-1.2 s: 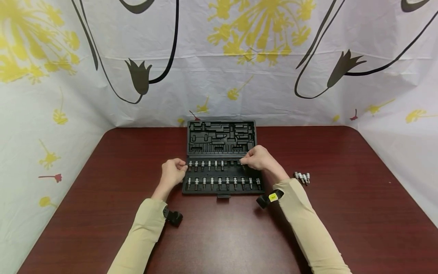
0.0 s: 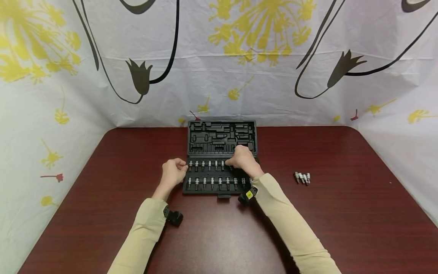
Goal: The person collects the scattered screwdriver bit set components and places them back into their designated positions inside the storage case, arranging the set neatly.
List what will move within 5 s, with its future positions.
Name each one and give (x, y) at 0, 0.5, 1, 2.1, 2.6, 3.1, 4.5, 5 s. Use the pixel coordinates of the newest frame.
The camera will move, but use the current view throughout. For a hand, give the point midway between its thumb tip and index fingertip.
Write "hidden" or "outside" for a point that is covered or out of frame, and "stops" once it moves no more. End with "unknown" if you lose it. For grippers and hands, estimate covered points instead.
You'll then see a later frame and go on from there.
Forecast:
right hand: (234, 164) (235, 164) (236, 163) (244, 160) (256, 161) (270, 163) (302, 168) (313, 174)

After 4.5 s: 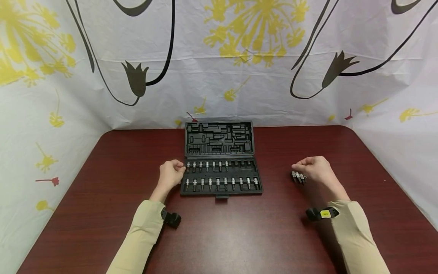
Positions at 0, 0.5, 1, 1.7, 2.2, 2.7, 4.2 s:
silver socket bit: (305, 177) (305, 177) (306, 178) (306, 176) (298, 169) (286, 166) (257, 161)
right hand: (299, 167) (309, 173) (313, 178) (312, 177) (304, 171) (292, 168) (264, 162)

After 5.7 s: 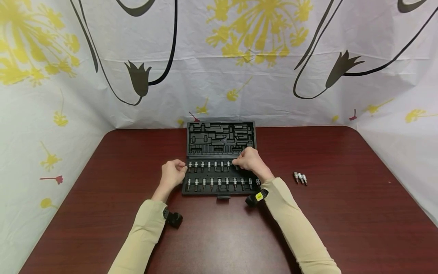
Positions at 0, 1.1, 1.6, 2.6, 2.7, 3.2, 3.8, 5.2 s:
right hand: (241, 164) (242, 164) (244, 162) (266, 163) (268, 163) (278, 164) (294, 166) (313, 181)

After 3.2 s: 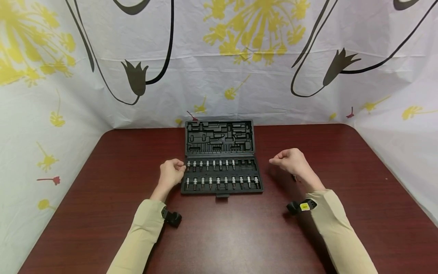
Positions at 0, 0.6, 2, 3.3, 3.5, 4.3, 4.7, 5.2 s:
silver socket bit: (303, 177) (303, 177) (304, 176) (281, 163) (277, 162) (258, 162) (249, 163) (239, 163)
right hand: (277, 162) (292, 164) (311, 179) (287, 166) (283, 165) (263, 164) (255, 165) (246, 165)

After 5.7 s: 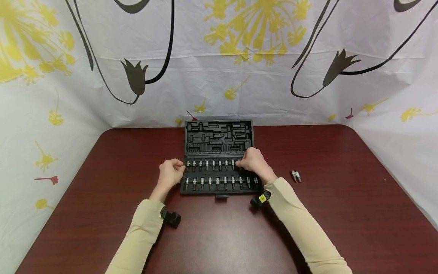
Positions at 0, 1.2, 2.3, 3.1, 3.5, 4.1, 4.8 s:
right hand: (244, 166) (255, 163) (279, 165) (293, 169) (300, 172) (305, 177) (302, 172)

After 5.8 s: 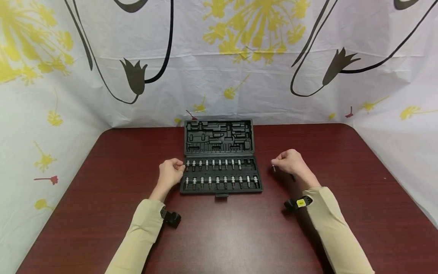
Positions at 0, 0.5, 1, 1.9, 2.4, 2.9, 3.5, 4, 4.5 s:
silver socket bit: (274, 167) (263, 165) (254, 164) (246, 163) stops
right hand: (279, 165) (269, 162) (259, 162) (250, 160) (251, 162) (252, 163) (260, 164) (273, 166) (283, 168)

